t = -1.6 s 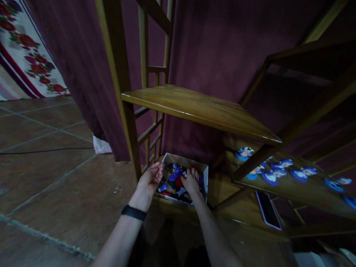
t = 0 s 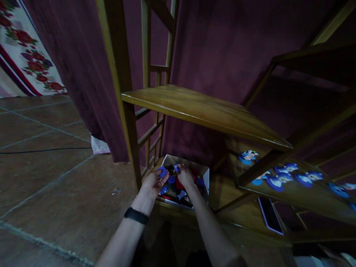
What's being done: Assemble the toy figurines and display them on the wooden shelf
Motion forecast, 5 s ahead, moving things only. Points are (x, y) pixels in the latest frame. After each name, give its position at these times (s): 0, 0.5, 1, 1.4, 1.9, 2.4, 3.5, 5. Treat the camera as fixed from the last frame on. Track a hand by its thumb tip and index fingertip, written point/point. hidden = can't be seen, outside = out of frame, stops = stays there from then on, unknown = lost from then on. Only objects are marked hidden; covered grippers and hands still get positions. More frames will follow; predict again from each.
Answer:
purple and white duck figurine: (177, 169) (185, 177) (191, 179) (190, 178) (189, 179) (189, 179) (186, 182) (181, 179)
round purple base: (162, 172) (171, 174) (184, 181) (184, 179) (184, 178) (184, 178) (181, 182) (178, 184)
left hand: (162, 172)/(163, 169) (169, 174)/(170, 172) (183, 179)/(182, 179) (182, 179)/(182, 178) (182, 177)/(181, 180) (184, 180)/(182, 180) (181, 184)/(179, 184) (178, 183)/(177, 182)
right hand: (179, 171)/(177, 167) (190, 176)/(190, 172) (190, 182)/(192, 175) (189, 181)/(191, 175) (189, 182)/(190, 176) (188, 182)/(189, 177) (184, 185)/(186, 179) (183, 183)/(183, 182)

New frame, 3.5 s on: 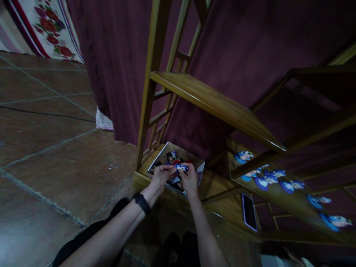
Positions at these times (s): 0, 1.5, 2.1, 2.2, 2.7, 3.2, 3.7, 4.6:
purple and white duck figurine: (182, 168) (178, 165) (183, 179) (184, 190) (182, 239) (178, 250) (174, 230) (170, 207)
round purple base: (177, 168) (177, 171) (183, 182) (185, 184) (184, 229) (178, 237) (176, 220) (167, 215)
left hand: (178, 168)/(176, 168) (175, 168)/(174, 166) (180, 181)/(178, 175) (181, 192)/(178, 184) (178, 245)/(179, 222) (177, 251)/(173, 232) (173, 228)/(171, 217) (166, 209)/(166, 206)
right hand: (181, 170)/(183, 165) (180, 168)/(179, 168) (191, 181)/(188, 177) (192, 190)/(190, 183) (191, 238)/(189, 217) (184, 245)/(181, 224) (184, 227)/(178, 213) (171, 214)/(172, 213)

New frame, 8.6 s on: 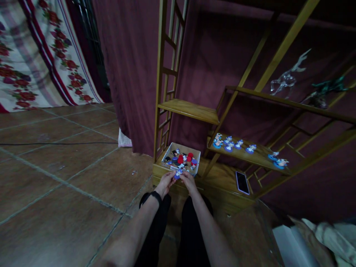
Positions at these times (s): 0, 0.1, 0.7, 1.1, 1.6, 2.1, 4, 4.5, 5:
purple and white duck figurine: (179, 172) (180, 172) (180, 171) (178, 172) (181, 174) (186, 173) (242, 148) stops
round purple base: (176, 177) (177, 177) (178, 175) (177, 176) (180, 179) (183, 176) (239, 151) stops
right hand: (180, 175)/(180, 175) (180, 176)/(180, 176) (182, 174)/(180, 175) (182, 175)/(180, 175) (181, 175)/(181, 169) (186, 175)/(186, 170) (241, 153)/(242, 146) unknown

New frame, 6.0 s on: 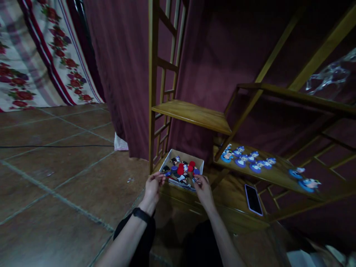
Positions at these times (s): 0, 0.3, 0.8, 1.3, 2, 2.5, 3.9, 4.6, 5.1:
purple and white duck figurine: hidden hidden (168, 171) (191, 171) (196, 167) (190, 169) (173, 191) (173, 191) (174, 195)
round purple base: (174, 168) (174, 168) (174, 168) (174, 168) hidden hidden (165, 190) (166, 191) (168, 195)
left hand: (162, 177)/(160, 173) (159, 170)/(157, 167) (158, 169)/(157, 166) (169, 170)/(170, 168) (178, 169)/(178, 166) unknown
right hand: (195, 183)/(193, 177) (176, 174)/(171, 173) (170, 173)/(168, 170) (192, 172)/(192, 170) (197, 169)/(196, 166) (193, 167)/(192, 166) (172, 194)/(172, 186) (174, 194)/(173, 187) (174, 198)/(170, 191)

